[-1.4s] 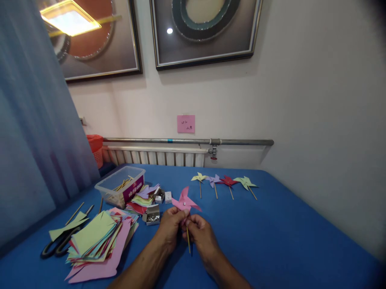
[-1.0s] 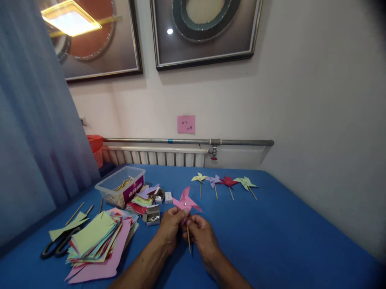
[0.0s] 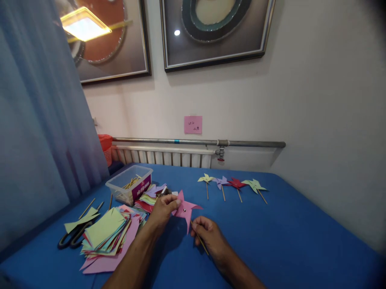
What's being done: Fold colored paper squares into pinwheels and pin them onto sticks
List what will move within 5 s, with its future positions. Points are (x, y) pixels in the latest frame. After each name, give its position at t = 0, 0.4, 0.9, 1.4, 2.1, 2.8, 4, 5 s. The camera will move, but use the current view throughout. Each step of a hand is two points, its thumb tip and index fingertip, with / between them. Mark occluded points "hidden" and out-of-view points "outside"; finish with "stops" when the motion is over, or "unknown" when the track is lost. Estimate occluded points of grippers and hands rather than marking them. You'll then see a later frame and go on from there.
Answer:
pink paper pinwheel on a stick: (185, 211) (197, 201) (201, 206) (195, 205) (183, 193) (185, 190) (281, 189) (280, 188)
left hand: (183, 200)/(181, 205) (178, 194)/(177, 198) (202, 214)/(199, 218) (201, 213)/(196, 219) (191, 205)/(189, 209) (193, 205)/(191, 211) (202, 232)/(203, 238) (202, 232)/(203, 238)
right hand: (190, 222)/(193, 229) (198, 214)/(199, 221) (199, 211)/(199, 220) (195, 213)/(195, 223) (192, 221)/(195, 227) (195, 221)/(196, 227) (298, 207)/(298, 212) (297, 205)/(296, 211)

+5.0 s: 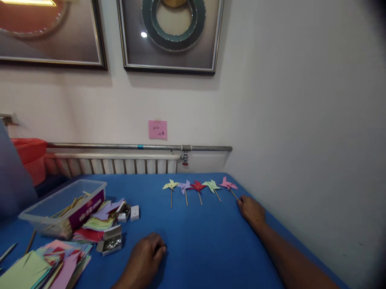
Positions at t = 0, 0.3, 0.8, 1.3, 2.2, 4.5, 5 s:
pale yellow-green paper square: (21, 274) (21, 274) (21, 274) (21, 274) (21, 274) (12, 276) (8, 276)
left hand: (162, 246)/(163, 253) (164, 240)/(158, 254) (156, 230)/(150, 248) (150, 224)/(146, 243) outside outside outside
right hand: (239, 198)/(239, 203) (233, 198)/(232, 205) unknown

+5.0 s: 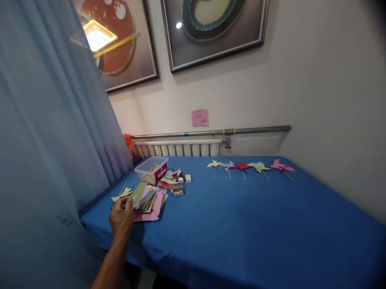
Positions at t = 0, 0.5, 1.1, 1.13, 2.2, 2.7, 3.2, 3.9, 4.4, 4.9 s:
pale yellow-green paper square: (139, 193) (185, 179) (222, 186) (221, 187) (212, 190) (214, 191) (216, 192) (217, 193) (218, 191) (214, 195)
left hand: (130, 197)/(130, 198) (186, 187)/(188, 187) (217, 191)/(218, 187) (213, 188)/(213, 184) (206, 181)/(202, 183) (205, 184)/(207, 187) (205, 188)/(211, 190) (208, 188)/(214, 191) (211, 189)/(214, 189) (214, 188)/(208, 193)

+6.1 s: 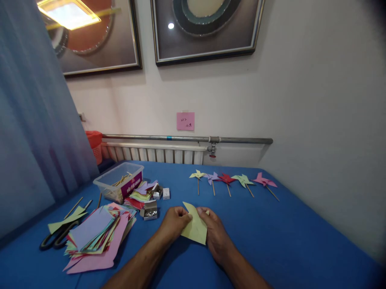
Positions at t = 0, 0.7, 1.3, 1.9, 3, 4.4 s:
right hand: (197, 206)/(197, 211) (198, 205)/(194, 205) (204, 202)/(197, 209) (194, 210)/(197, 214) (195, 210)/(196, 214) (192, 215)/(196, 213)

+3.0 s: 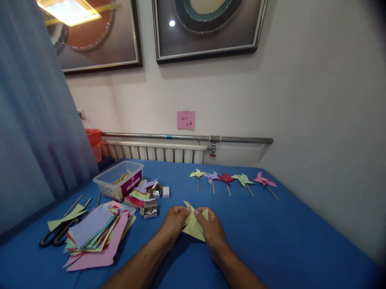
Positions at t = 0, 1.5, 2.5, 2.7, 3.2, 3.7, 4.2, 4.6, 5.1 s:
pale yellow-green paper square: (194, 222) (193, 222) (193, 224) (192, 223) (192, 223) (192, 223) (191, 224) (189, 218) (184, 212)
right hand: (194, 209)/(196, 213) (192, 213)/(196, 212) (192, 216)/(196, 212) (193, 216)/(196, 212) (192, 216)/(195, 212) (193, 216)/(195, 211) (191, 215)/(194, 211) (193, 208)/(193, 207) (189, 229)/(185, 217)

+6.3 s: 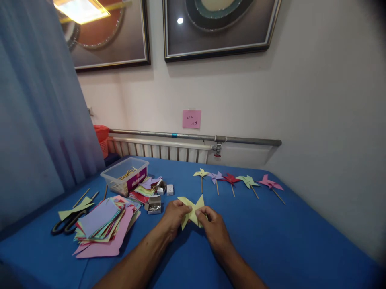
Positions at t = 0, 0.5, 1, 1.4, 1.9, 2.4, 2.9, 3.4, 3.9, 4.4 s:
left hand: (194, 207)/(189, 208) (187, 204)/(183, 206) (191, 206)/(188, 208) (192, 206)/(189, 208) (195, 208)/(193, 208) (190, 203)/(186, 205) (193, 204)/(188, 205) (195, 207)/(191, 207) stops
right hand: (195, 208)/(196, 216) (195, 213)/(193, 203) (192, 211)/(193, 206) (195, 209)/(191, 207) (194, 211)/(194, 209) (199, 213)/(200, 201) (194, 216)/(191, 218) (197, 211)/(197, 216) stops

